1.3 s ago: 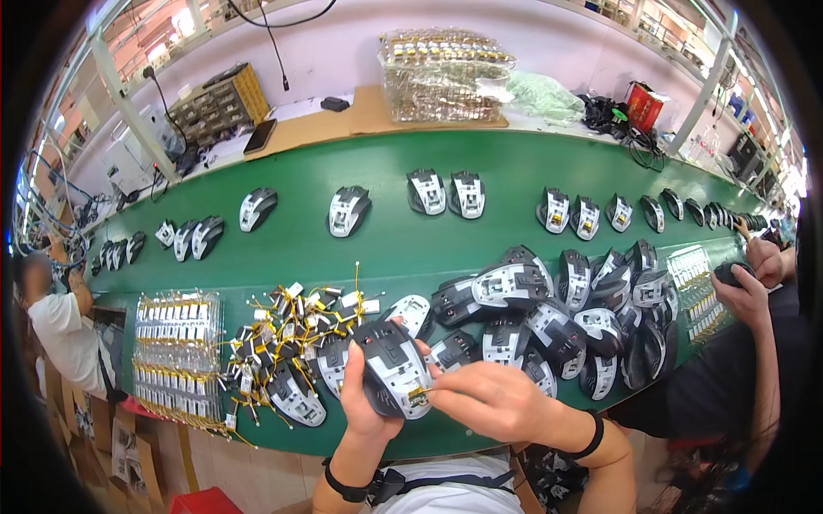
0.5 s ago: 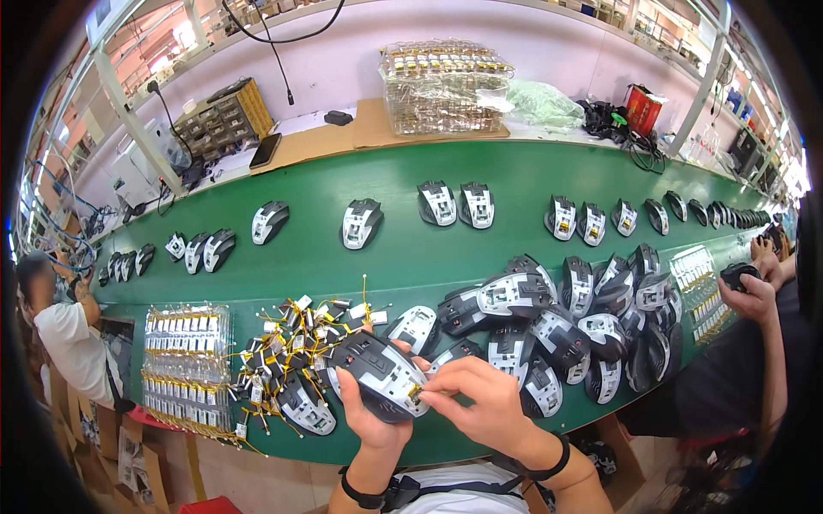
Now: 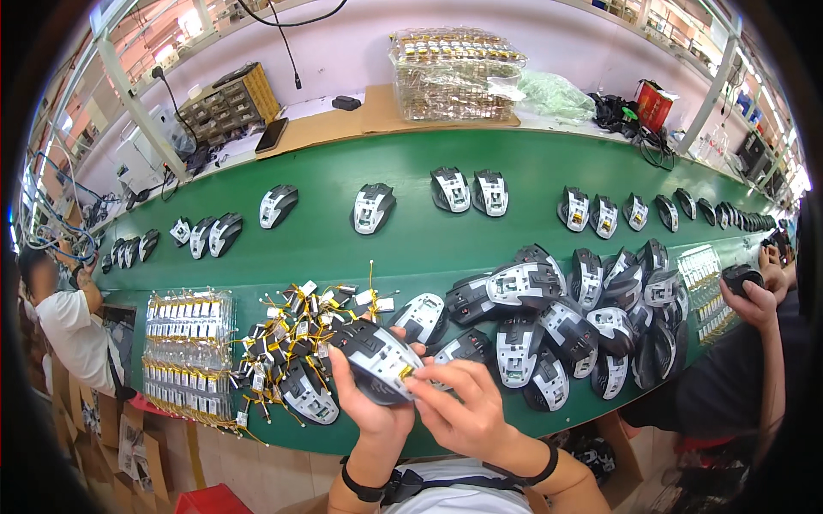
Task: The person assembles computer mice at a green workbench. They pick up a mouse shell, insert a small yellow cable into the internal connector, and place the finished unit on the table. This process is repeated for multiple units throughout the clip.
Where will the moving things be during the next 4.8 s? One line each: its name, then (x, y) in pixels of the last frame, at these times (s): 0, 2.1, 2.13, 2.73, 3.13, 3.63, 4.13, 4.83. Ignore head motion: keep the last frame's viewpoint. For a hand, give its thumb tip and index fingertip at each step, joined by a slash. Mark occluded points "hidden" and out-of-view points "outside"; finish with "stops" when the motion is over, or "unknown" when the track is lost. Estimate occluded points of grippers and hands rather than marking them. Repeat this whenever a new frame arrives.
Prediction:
black and silver mouse shell: (378, 361) (562, 220) stops
black and silver mouse shell: (489, 193) (499, 208) (499, 207) (406, 135) (379, 168) (253, 414) (286, 389) (348, 385)
small battery with yellow cable: (405, 373) (558, 225) stops
small battery with yellow cable: hidden hidden hidden hidden hidden (324, 341) (381, 364) (395, 402)
left hand: (326, 352)/(369, 321) (511, 209)/(486, 179) (514, 209)/(491, 178) (438, 140)/(391, 109) (423, 177)/(365, 143) (220, 398)/(250, 366) (273, 391)/(300, 353) (310, 369)/(344, 328)
right hand: (420, 400)/(415, 383) (474, 433)/(474, 427) (473, 432)/(473, 426) (389, 363)/(386, 351) (383, 390)/(383, 377) (340, 351)/(339, 339) (364, 341)/(364, 338) (406, 420)/(402, 411)

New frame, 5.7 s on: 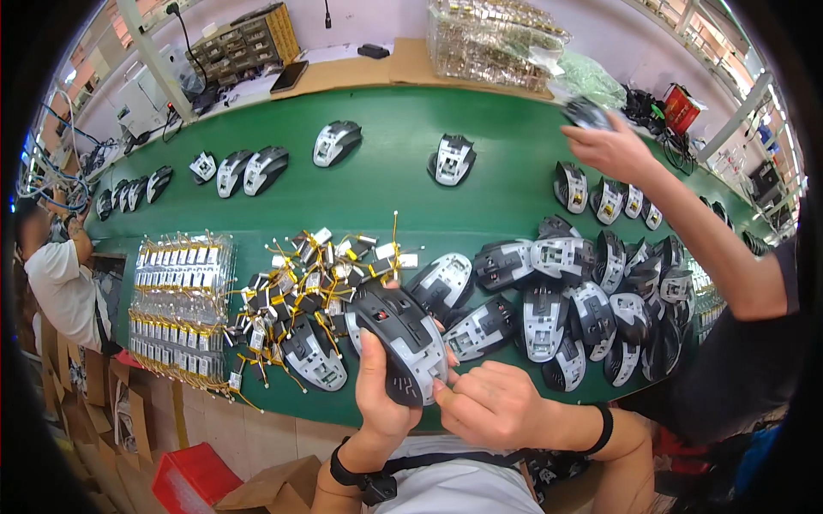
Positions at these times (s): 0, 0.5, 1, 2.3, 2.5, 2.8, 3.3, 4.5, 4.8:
black and silver mouse shell: (401, 343) (415, 361) (429, 361) (408, 336) (407, 338) (412, 332) (414, 329) (422, 323) (431, 318)
small battery with yellow cable: (444, 385) (447, 399) (451, 396) (431, 364) (432, 364) (438, 365) (436, 370) (441, 343) (439, 338)
left hand: (352, 333)/(392, 289) (349, 388)/(365, 292) (359, 392)/(374, 301) (336, 326)/(395, 293) (344, 323)/(400, 294) (352, 313)/(414, 296) (352, 312)/(405, 276) (353, 319)/(415, 290) (353, 307)/(405, 286)
right hand: (448, 399)/(439, 389) (444, 396)/(428, 400) (437, 396)/(420, 395) (455, 380)/(445, 365) (466, 381)/(449, 368) (473, 392)/(444, 375) (465, 396)/(447, 372) (449, 372)/(452, 351) (444, 391)/(446, 355)

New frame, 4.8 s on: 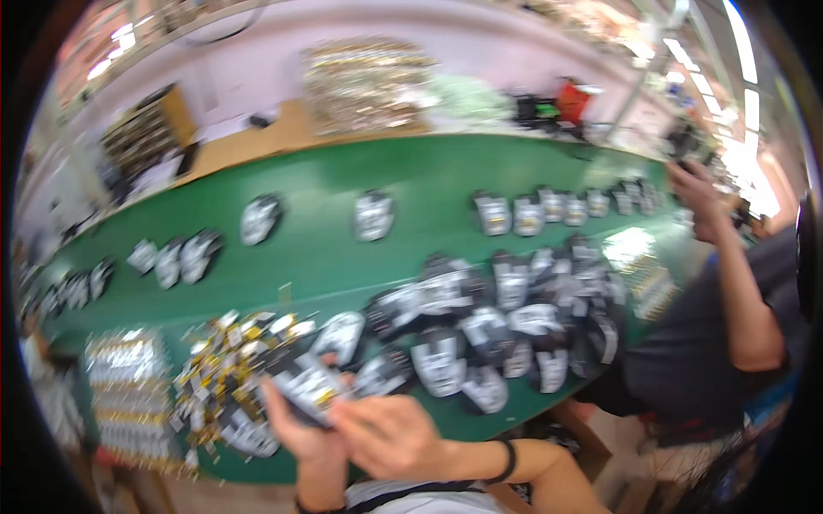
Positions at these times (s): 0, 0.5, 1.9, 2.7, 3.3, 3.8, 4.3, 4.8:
black and silver mouse shell: (306, 383) (327, 373) (434, 218) stops
black and silver mouse shell: (373, 215) (373, 215) (385, 217) (180, 321) (235, 406) (249, 422) (268, 436) (296, 432)
small battery with yellow cable: (325, 397) (356, 388) (440, 229) stops
small battery with yellow cable: hidden hidden hidden hidden (286, 322) (335, 411) (351, 409) (364, 408)
left hand: (260, 380)/(298, 354) (252, 359)/(294, 333) (398, 204)/(362, 196) (170, 342)/(173, 293) (216, 421)/(232, 375) (253, 455)/(220, 372) (294, 476)/(229, 391) (310, 470)/(291, 380)
right hand: (354, 440)/(338, 410) (346, 406)/(341, 384) (383, 460)/(376, 455) (301, 320)/(307, 315) (275, 297)/(276, 295) (312, 419)/(314, 410) (327, 422)/(333, 413) (354, 407)/(355, 409)

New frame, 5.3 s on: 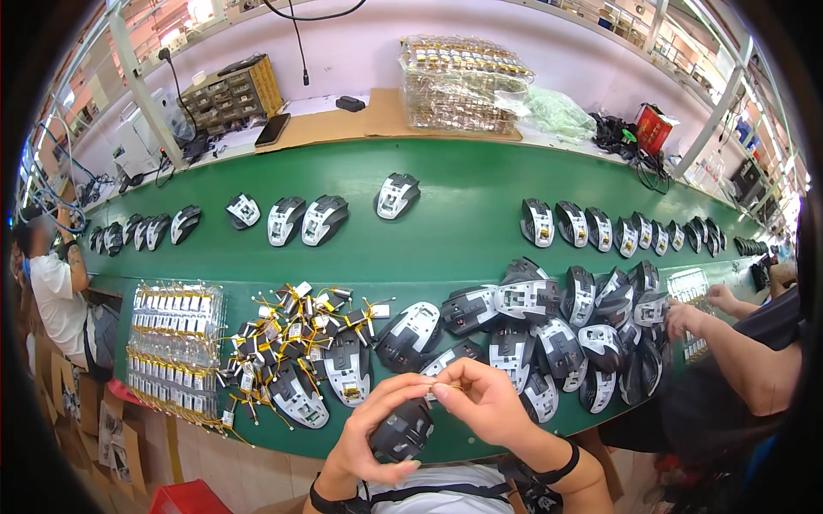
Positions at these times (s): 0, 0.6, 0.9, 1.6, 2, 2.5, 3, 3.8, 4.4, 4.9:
black and silver mouse shell: (400, 429) (400, 415) (391, 387) (396, 386) (394, 386) (388, 380) (400, 380) (409, 373) (403, 379) (393, 377)
small battery with yellow cable: (435, 387) (441, 380) (441, 424) (430, 416) (424, 416) (425, 413) (441, 421) (486, 425) (440, 407) (423, 403)
left hand: (417, 464)/(425, 388) (393, 441)/(428, 370) (365, 378)/(407, 339) (372, 366)/(415, 342) (371, 362)/(412, 345) (356, 351)/(400, 338) (372, 361)/(414, 336) (372, 357)/(419, 325) (367, 358)/(412, 337) (359, 360)/(398, 335)
right hand: (437, 389)/(434, 389) (448, 375)/(456, 367) (444, 418)/(450, 414) (448, 431)/(451, 423) (443, 430)/(447, 422) (433, 423)/(430, 415) (446, 425)/(442, 420) (454, 423)/(454, 395) (450, 402)/(438, 379) (423, 426)/(420, 393)

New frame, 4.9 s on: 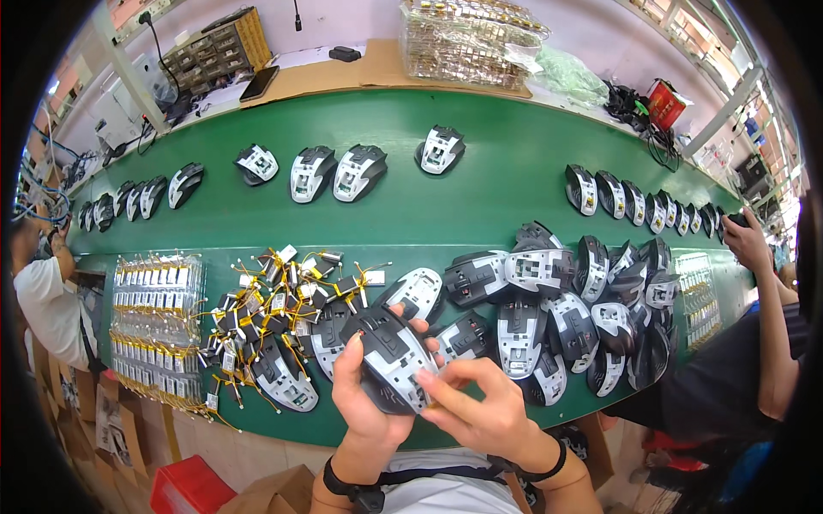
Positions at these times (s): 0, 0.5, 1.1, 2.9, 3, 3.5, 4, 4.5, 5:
black and silver mouse shell: (391, 360) (390, 379) (408, 384) (554, 173) (551, 185) (548, 196) stops
black and silver mouse shell: (440, 149) (440, 149) (440, 149) (440, 149) (440, 149) (457, 128) (214, 354) (292, 384) (333, 354)
small battery with yellow cable: (424, 388) (422, 412) (431, 406) (564, 192) (560, 200) (552, 208) stops
small battery with yellow cable: hidden hidden hidden hidden hidden hidden hidden (360, 279) (398, 379)
left hand: (351, 340)/(396, 309) (353, 361)/(407, 318) (365, 348)/(415, 320) (507, 156)/(498, 172) (508, 177)/(482, 170) (481, 150)/(454, 110) (144, 339)/(214, 278) (239, 371)/(291, 339) (272, 347)/(307, 321)
right hand: (423, 415)/(422, 379) (431, 428)/(435, 413) (454, 417)/(455, 405) (736, 257)/(725, 247) (723, 256)/(712, 244) (456, 409)/(445, 394) (399, 366)/(400, 355) (357, 267)/(373, 260) (400, 362)/(397, 359)

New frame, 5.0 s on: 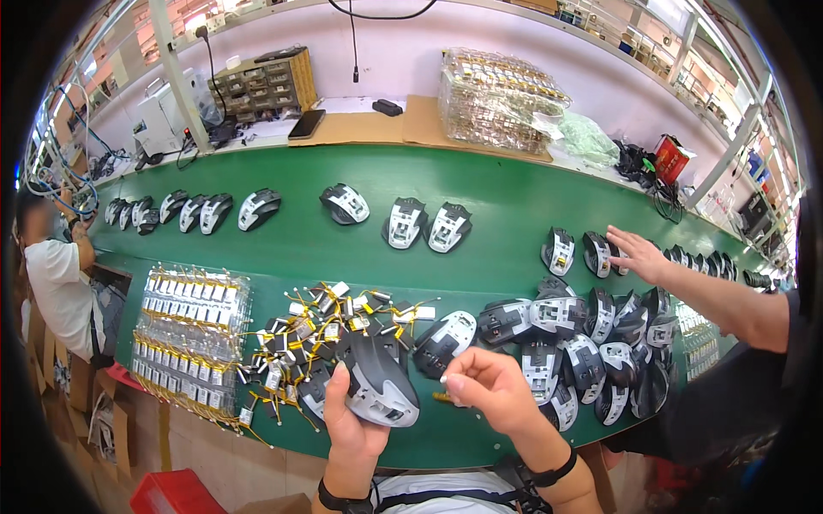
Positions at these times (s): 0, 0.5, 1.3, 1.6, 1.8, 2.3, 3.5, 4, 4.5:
black and silver mouse shell: (378, 379) (408, 387) (418, 390) (422, 390) (432, 390) (429, 403) (425, 382) (433, 387) (443, 382)
small battery with yellow cable: (446, 396) (464, 423) (453, 418) (452, 423) (460, 425) (462, 436) (456, 408) (456, 420) (464, 407)
left hand: (330, 367)/(361, 347) (362, 369)/(417, 342) (382, 371)/(436, 362) (384, 371)/(435, 360) (398, 374)/(445, 362) (413, 426)/(412, 346) (384, 365)/(431, 344) (400, 368)/(441, 350) (411, 362)/(456, 352)
right hand: (450, 381)/(444, 380) (463, 424)/(469, 417) (463, 426)/(463, 417) (466, 436)/(458, 424) (470, 439)/(464, 429) (464, 432)/(455, 426) (455, 417)/(468, 396) (475, 424)/(472, 409) (487, 421)/(485, 410)

